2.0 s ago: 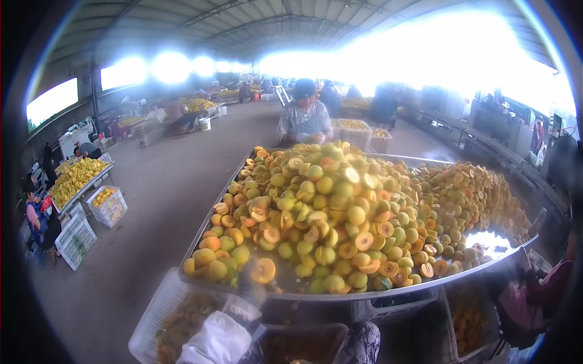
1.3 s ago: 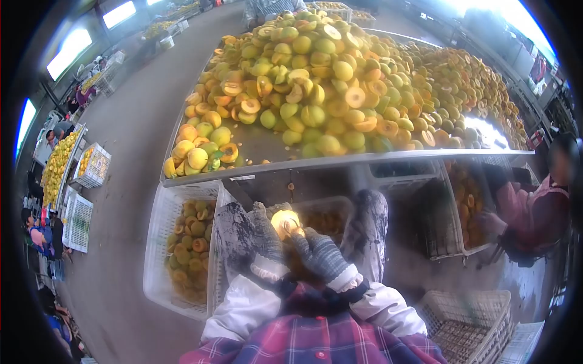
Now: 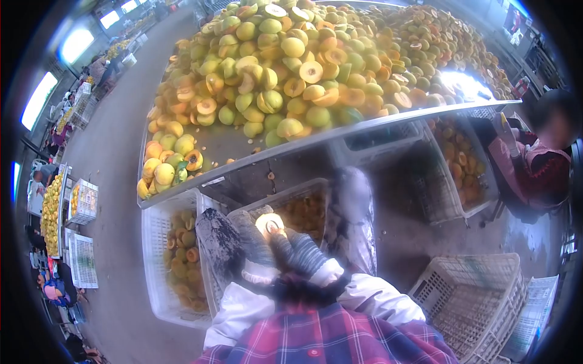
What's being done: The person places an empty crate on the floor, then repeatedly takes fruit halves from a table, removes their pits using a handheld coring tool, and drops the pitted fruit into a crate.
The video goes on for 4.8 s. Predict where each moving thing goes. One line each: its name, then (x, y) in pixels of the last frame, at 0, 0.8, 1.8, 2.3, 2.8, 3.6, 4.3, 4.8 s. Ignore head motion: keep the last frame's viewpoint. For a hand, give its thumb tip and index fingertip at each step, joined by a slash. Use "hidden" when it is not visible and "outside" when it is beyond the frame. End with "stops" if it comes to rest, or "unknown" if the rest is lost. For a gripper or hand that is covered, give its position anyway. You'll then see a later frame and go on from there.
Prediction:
handheld coring tool: (274, 231) (286, 246) (289, 235) hidden hidden (268, 263) (280, 240) (281, 226)
orange-yellow peach half: (269, 225) (283, 239) (283, 223) (284, 225) (284, 234) hidden hidden hidden
yellow peach half: hidden hidden hidden hidden hidden hidden (204, 71) (222, 190)
left hand: (251, 216)/(258, 213) (262, 210)/(280, 221) (263, 204)/(278, 208) (263, 205)/(281, 212) (280, 222)/(289, 218) (157, 237)/(144, 232) (211, 90)/(216, 77) (215, 183)/(221, 175)
right hand: (274, 242)/(274, 235) (284, 249)/(285, 258) (286, 236)/(279, 241) (289, 243)/(287, 236) (278, 257)/(269, 269) (271, 258)/(268, 263) (279, 235)/(277, 238) (280, 230)/(276, 230)

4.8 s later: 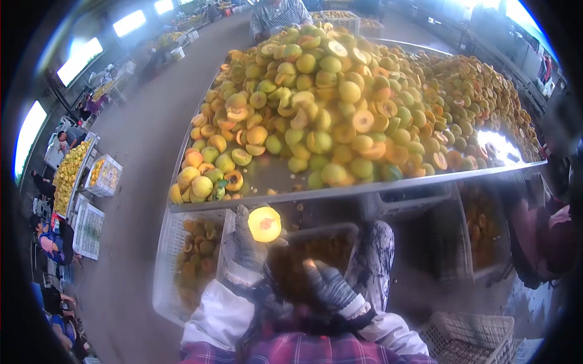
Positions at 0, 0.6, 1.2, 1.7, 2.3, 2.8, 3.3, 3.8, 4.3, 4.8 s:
handheld coring tool: (310, 266) (301, 263) (311, 270) (304, 267) (316, 281) (305, 276) (300, 277) (301, 275) (302, 283) (308, 280)
yellow peach half: (264, 224) (292, 261) (313, 260) (310, 258) (312, 274) (309, 263) (300, 272) (301, 268) (309, 269) (311, 273)
left hand: (260, 217)/(265, 209) (293, 253)/(284, 247) (305, 245)/(312, 247) (305, 245)/(306, 252) (318, 273)/(318, 266) (301, 253)/(306, 257) (288, 256)/(300, 258) (287, 253)/(301, 256) (309, 264)/(311, 253) (299, 249)/(315, 256)
right hand: (309, 269)/(304, 267) (301, 268)/(294, 269) (310, 277)/(300, 276) (299, 285)/(295, 271) (310, 282)/(303, 287) (312, 275)/(303, 293) (299, 282)/(297, 285) (298, 279)/(296, 288) (302, 277)/(295, 289) (305, 286)/(302, 285)

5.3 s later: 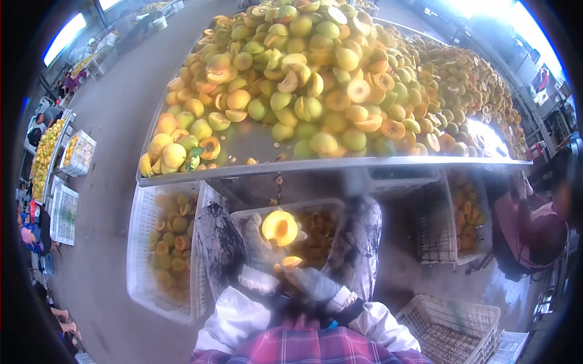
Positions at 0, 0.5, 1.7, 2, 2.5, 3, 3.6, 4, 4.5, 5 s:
handheld coring tool: (284, 267) (275, 263) (291, 253) (285, 258) (283, 250) (292, 252) (291, 247) (289, 252) (295, 266) (298, 260)
yellow peach half: (280, 228) (146, 232) hidden hidden hidden hidden hidden hidden hidden hidden
yellow-green peach half: (219, 121) (219, 121) (231, 160) (259, 230) (279, 242) (284, 244) (294, 244) (292, 252) (294, 260) (302, 256)
left hand: (253, 215)/(279, 214) (149, 229)/(134, 223) (231, 154)/(240, 144) (237, 206)/(266, 212) (255, 233)/(264, 227) (269, 234)/(272, 230) (291, 237)/(291, 231) (286, 245)/(291, 240) (282, 244)/(298, 247) (296, 220)/(309, 241)
right hand: (288, 286)/(281, 275) (282, 293)/(278, 265) (291, 254)/(286, 250) (282, 285)/(282, 254) (285, 258)/(278, 259) (297, 255)/(286, 268) (282, 273)/(294, 246) (292, 263)/(285, 261) (294, 280)/(289, 271) (304, 261)/(287, 273)

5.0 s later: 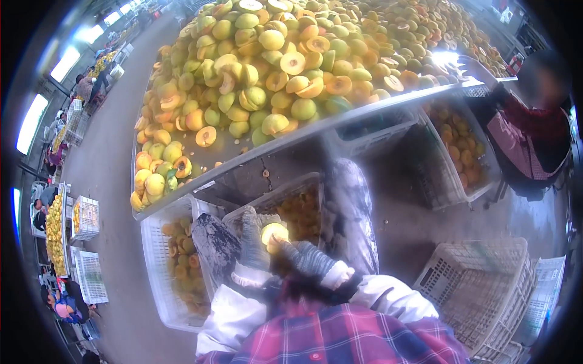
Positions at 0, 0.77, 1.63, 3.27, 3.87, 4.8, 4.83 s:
yellow-green peach half: (274, 236) (301, 221) (275, 241) hidden hidden hidden hidden
orange peach half: (206, 136) (206, 136) (206, 136) (206, 136) (216, 151) (257, 235) (257, 235)
left hand: (255, 203)/(278, 220) (297, 206)/(297, 204) (277, 227)/(280, 224) (180, 150)/(170, 150) (215, 151)/(209, 140) (252, 229)/(245, 221) (249, 229)/(244, 223)
right hand: (279, 240)/(272, 257) (299, 234)/(296, 253) (259, 267)/(272, 287) (275, 250)/(267, 256) (287, 259)/(272, 244) (268, 251)/(265, 239) (268, 251)/(266, 240)

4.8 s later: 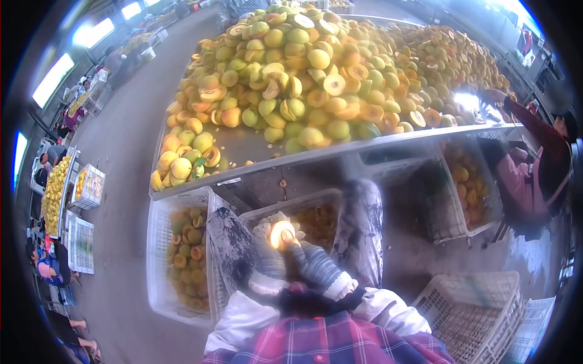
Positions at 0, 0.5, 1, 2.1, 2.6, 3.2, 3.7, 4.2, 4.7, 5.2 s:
handheld coring tool: (288, 238) (292, 236) (294, 239) (303, 236) (294, 241) (288, 226) (289, 227) (306, 243) (301, 239) (290, 249)
orange peach half: (281, 233) (287, 233) (296, 230) hidden hidden hidden hidden hidden hidden hidden
yellow peach half: hidden hidden hidden (229, 104) (218, 133) (277, 218) (287, 220) (304, 235) (304, 232) (290, 235)
left hand: (275, 226)/(270, 220) (276, 229)/(281, 224) (280, 209)/(296, 216) (236, 123)/(238, 105) (210, 131)/(214, 123) (265, 208)/(276, 204) (276, 206)/(283, 206) (306, 229)/(305, 220) (305, 225)/(310, 223) (264, 212)/(280, 208)
right hand: (290, 249)/(287, 240) (296, 243)/(292, 246) (298, 236)/(288, 255) (298, 237)/(291, 243) (296, 250)/(290, 249) (291, 244)/(283, 230) (293, 252)/(287, 236) (304, 246)/(294, 255) (300, 246)/(291, 244) (293, 258)/(285, 265)

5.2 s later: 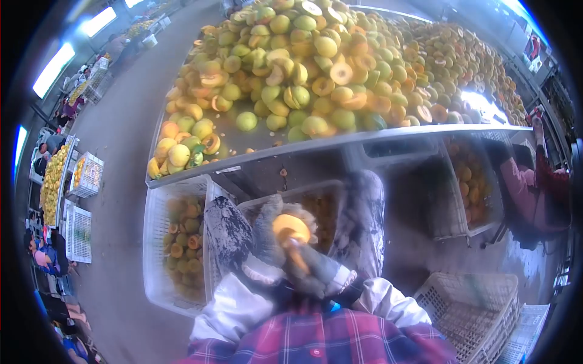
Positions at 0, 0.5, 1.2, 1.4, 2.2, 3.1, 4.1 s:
handheld coring tool: (290, 242) (289, 247) (288, 238) (270, 251) (290, 233) (290, 226) (288, 236)
green-skinned peach half: (246, 121) (246, 121) (234, 155) (260, 208) (286, 225) stops
left hand: (264, 203)/(281, 199) (187, 175)/(170, 163) (222, 134)/(237, 134) (233, 188)/(256, 187) (283, 225)/(274, 215) (281, 209)/(282, 202) (279, 201)/(289, 212)
right hand: (292, 251)/(284, 258) (300, 241)/(286, 257) (294, 242)/(279, 246) (276, 269)/(272, 257) (296, 240)/(289, 249) (291, 229)/(279, 240) (302, 241)/(284, 250)

